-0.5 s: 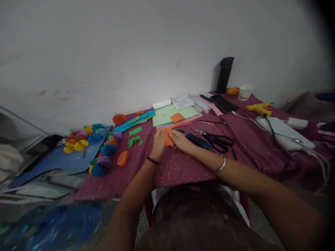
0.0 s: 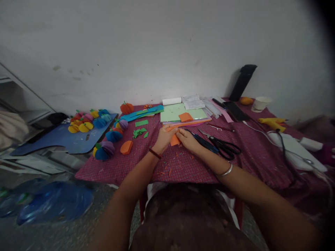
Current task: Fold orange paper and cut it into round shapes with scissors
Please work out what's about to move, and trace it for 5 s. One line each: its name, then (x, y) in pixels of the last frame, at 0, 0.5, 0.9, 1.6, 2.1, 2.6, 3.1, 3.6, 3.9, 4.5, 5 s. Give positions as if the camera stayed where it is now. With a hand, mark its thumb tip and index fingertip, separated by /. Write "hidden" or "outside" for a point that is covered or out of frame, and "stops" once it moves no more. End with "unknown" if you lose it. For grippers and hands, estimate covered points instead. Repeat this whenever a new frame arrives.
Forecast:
stack of orange paper squares: (175, 138) (174, 136) (173, 136) (175, 129) (173, 129) (177, 130) (174, 136) (177, 134) (177, 137) (177, 128) (190, 116)
left hand: (179, 128)/(175, 129) (174, 124)/(173, 128) (175, 126)/(173, 127) (177, 129)/(175, 126) (173, 129)/(171, 127) (172, 124)/(171, 123) (170, 138)/(169, 138) (172, 134)/(171, 133) (175, 133)/(172, 132) (178, 134)/(173, 137) (183, 142)/(179, 145)
right hand: (174, 133)/(175, 136) (174, 134)/(174, 134) (176, 134)/(178, 136) (180, 130)/(180, 131) (182, 130)/(179, 126) (180, 129)/(187, 131) (180, 137)/(181, 138) (180, 139)/(180, 139) (178, 135)/(177, 136) (180, 129)/(181, 131) (194, 118)/(194, 120)

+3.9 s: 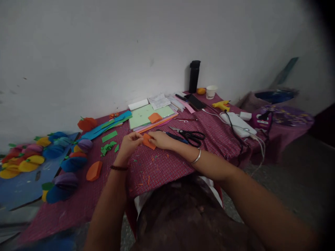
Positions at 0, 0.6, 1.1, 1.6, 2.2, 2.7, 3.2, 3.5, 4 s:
stack of orange paper squares: (149, 142) (146, 133) (155, 118) (189, 109) (179, 121) (178, 121) (178, 121) (173, 118) (149, 133)
left hand: (144, 139)/(142, 138) (149, 138)/(144, 143) (156, 145)/(153, 149) (156, 146)/(155, 150) (157, 148)/(156, 150) (157, 148)/(156, 150) (157, 147)/(158, 143) (157, 148)/(159, 145) (150, 136)/(150, 143)
right hand: (149, 139)/(149, 140) (149, 133)/(151, 134) (159, 119)/(160, 120) (189, 108)/(187, 107) (181, 120)/(182, 121) (180, 120)/(183, 121) (179, 121)/(180, 122) (174, 119)/(173, 118) (147, 134)/(148, 132)

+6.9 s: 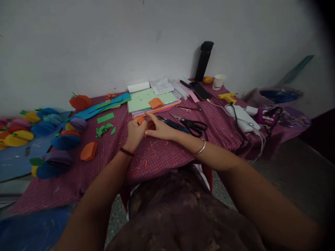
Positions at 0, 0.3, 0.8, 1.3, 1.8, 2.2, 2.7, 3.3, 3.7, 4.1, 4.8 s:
stack of orange paper squares: (143, 123) (149, 126) (150, 126) (151, 125) (152, 123) (152, 123) (151, 121) (137, 120) (144, 120) (145, 116) (144, 121)
left hand: (144, 122)/(143, 127) (150, 121)/(149, 125) (154, 121)/(154, 127) (154, 125)/(154, 128) (152, 119)/(150, 124) (152, 121)/(151, 125) (150, 119)/(149, 125) (139, 121)/(136, 114) (144, 121)/(139, 111) (142, 115)/(143, 110) (144, 120)/(143, 108)
right hand: (145, 132)/(144, 114) (145, 134)/(142, 116) (149, 133)/(144, 121) (149, 133)/(144, 121) (150, 122)/(148, 120) (150, 126)/(148, 120) (150, 123)/(149, 118) (151, 122)/(150, 117) (148, 121)/(150, 119) (149, 119)/(151, 116) (148, 129)/(149, 126)

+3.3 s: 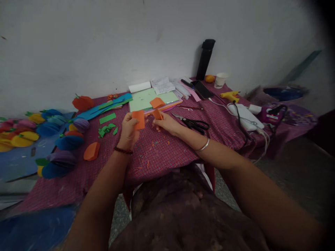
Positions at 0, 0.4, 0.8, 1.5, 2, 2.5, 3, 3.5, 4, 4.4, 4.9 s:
stack of orange paper squares: (139, 120) (145, 120) (146, 116) (146, 121) (140, 123) (149, 128) (149, 129) (149, 127) (150, 126) (148, 125) (151, 122)
left hand: (140, 121)/(137, 115) (146, 122)/(140, 111) (144, 115)/(144, 110) (145, 120)/(144, 108) (142, 118)/(139, 112) (150, 117)/(151, 127) (151, 119)/(150, 128) (151, 121)/(150, 127) (151, 120)/(151, 124) (153, 123)/(150, 126) (149, 122)/(145, 122)
right hand: (153, 122)/(151, 117) (150, 121)/(151, 119) (151, 119)/(152, 116) (149, 129)/(151, 126) (149, 131)/(148, 121) (149, 136)/(151, 125) (150, 136)/(151, 126) (149, 135)/(151, 126) (148, 132)/(150, 125) (150, 123)/(149, 123) (156, 117)/(153, 116)

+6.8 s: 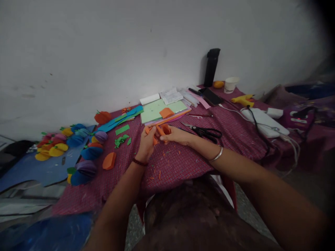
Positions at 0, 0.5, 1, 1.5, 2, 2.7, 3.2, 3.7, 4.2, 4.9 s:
left hand: (158, 126)/(157, 127) (159, 127)/(159, 131) (161, 129)/(160, 132) (163, 133)/(160, 126) (151, 132)/(150, 125) (162, 132)/(162, 128) unknown
right hand: (159, 139)/(159, 134) (160, 133)/(161, 135) (160, 136)/(159, 136) (164, 138)/(160, 133) (164, 132)/(164, 130) (158, 143)/(157, 135) (158, 137)/(158, 128) (159, 143)/(155, 126) (161, 139)/(157, 125) (163, 139)/(159, 121)

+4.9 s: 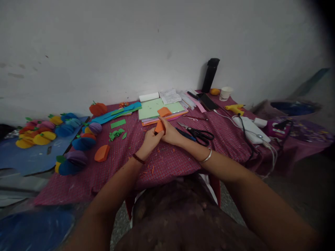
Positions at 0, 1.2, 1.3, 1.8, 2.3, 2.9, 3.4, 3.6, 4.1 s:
stack of orange paper squares: (160, 127) (158, 130) (161, 128) (155, 126) (110, 93) (123, 122) (132, 140) (153, 153) (146, 144)
left hand: (163, 131)/(163, 131) (152, 122)/(158, 129) (156, 125)/(158, 128) (154, 125)/(151, 126) (125, 97)/(132, 100) unknown
right hand: (159, 136)/(157, 118) (161, 133)/(158, 132) (161, 133)/(159, 132) (157, 130)/(157, 131) (165, 109)/(164, 111) (169, 117)/(159, 108) (163, 105)/(168, 111) (162, 102)/(161, 110) (156, 104)/(154, 105)

